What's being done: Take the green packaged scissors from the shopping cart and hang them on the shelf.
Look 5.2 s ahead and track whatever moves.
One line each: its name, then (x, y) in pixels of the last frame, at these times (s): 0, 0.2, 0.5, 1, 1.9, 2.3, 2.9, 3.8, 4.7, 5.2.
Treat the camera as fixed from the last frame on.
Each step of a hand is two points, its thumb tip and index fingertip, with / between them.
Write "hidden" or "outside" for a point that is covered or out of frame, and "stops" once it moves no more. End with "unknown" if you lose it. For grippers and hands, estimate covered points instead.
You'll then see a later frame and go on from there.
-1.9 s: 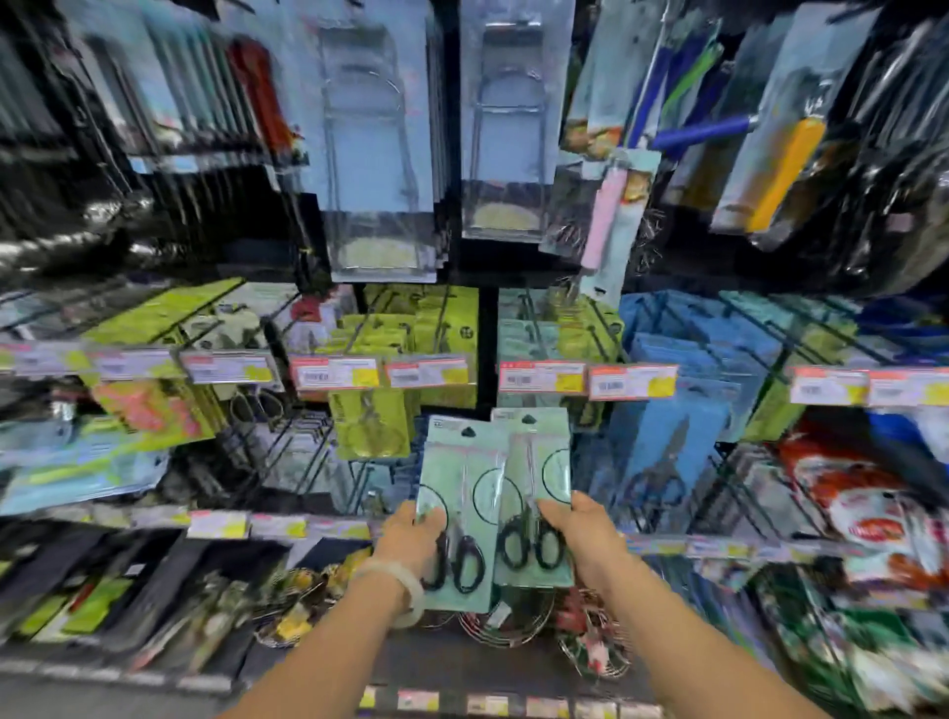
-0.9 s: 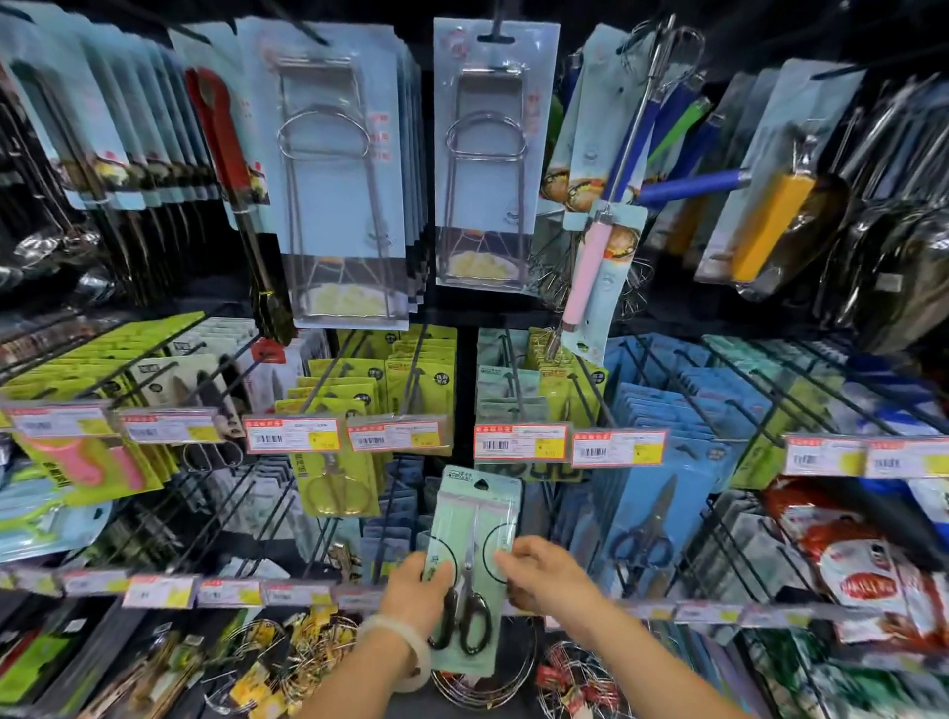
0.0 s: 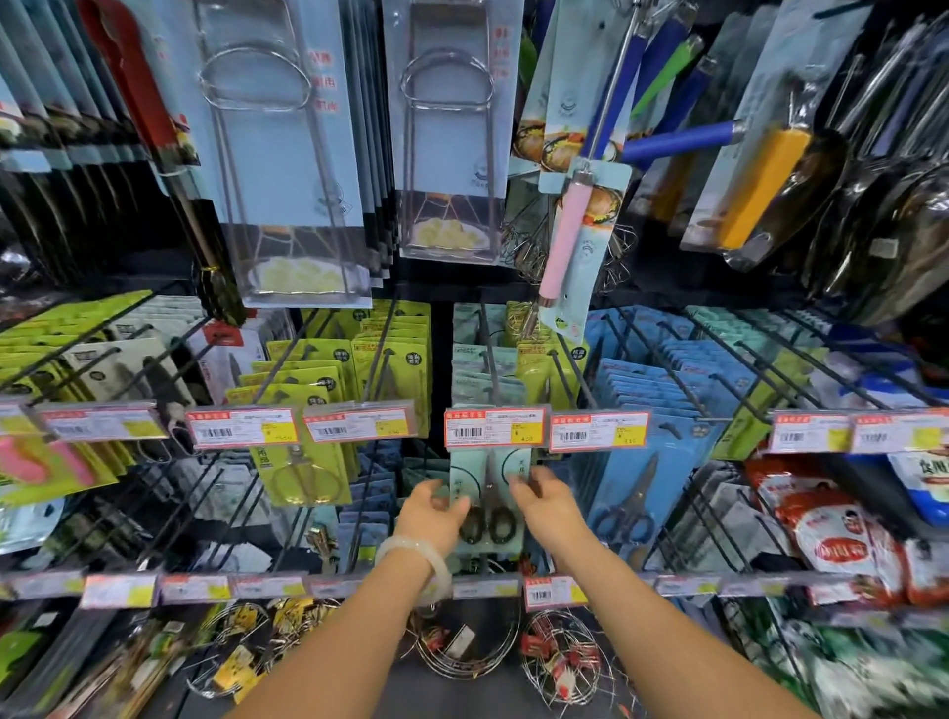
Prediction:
green packaged scissors: (488, 486) (487, 445) stops
left hand: (466, 495)/(442, 482) (467, 538)/(439, 496) (530, 620)/(534, 544) (770, 699)/(801, 616) outside outside outside outside outside outside
right hand: (511, 476)/(514, 469) (536, 510)/(558, 497) (584, 612)/(598, 563) (824, 715)/(845, 661) outside outside outside outside outside outside

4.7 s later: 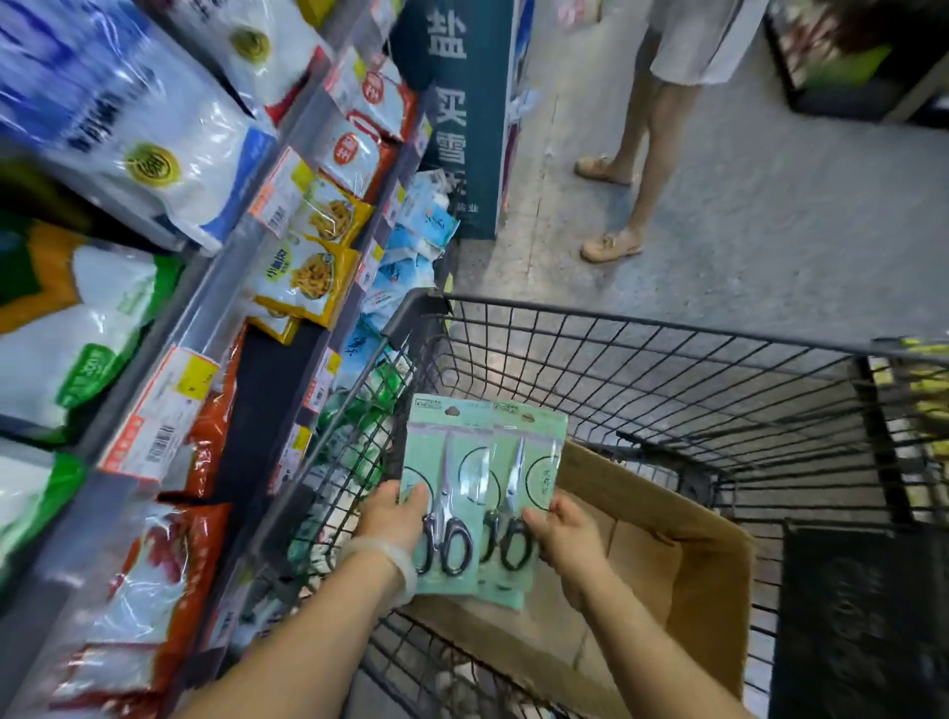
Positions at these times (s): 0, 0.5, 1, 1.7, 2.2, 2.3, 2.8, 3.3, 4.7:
green packaged scissors: (446, 495) (404, 586) hidden hidden hidden hidden hidden hidden hidden
green packaged scissors: (520, 497) (538, 595) hidden hidden hidden hidden hidden hidden hidden
left hand: (420, 480)/(403, 479) (344, 614)/(354, 601) unknown
right hand: (524, 514)/(524, 505) (532, 564)/(523, 555) outside unknown

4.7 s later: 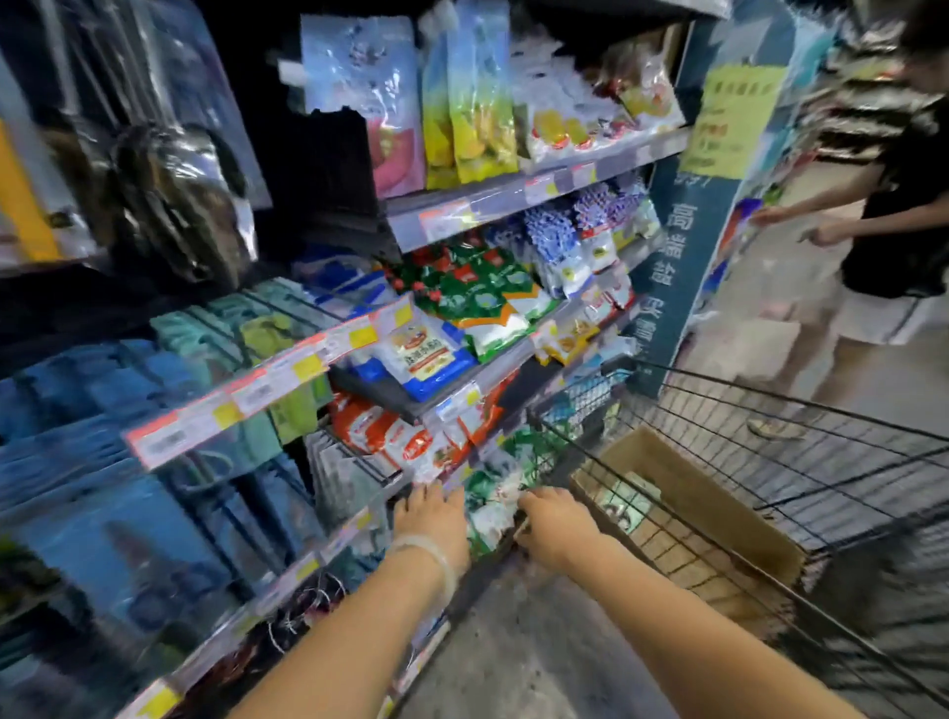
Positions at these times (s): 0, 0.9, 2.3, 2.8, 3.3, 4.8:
green packaged scissors: (626, 503) (626, 503) (635, 452) (623, 454) (625, 396) outside
green packaged scissors: hidden hidden (642, 499) (641, 503) (668, 402) outside
left hand: (461, 537)/(456, 479) (633, 441)/(636, 429) (633, 444)/(619, 446) (622, 442)/(604, 440) (618, 386)/(610, 394) outside
right hand: (522, 532)/(525, 500) (682, 466)/(689, 459) (649, 490)/(653, 505) (637, 507)/(644, 511) (661, 414)/(661, 408) outside

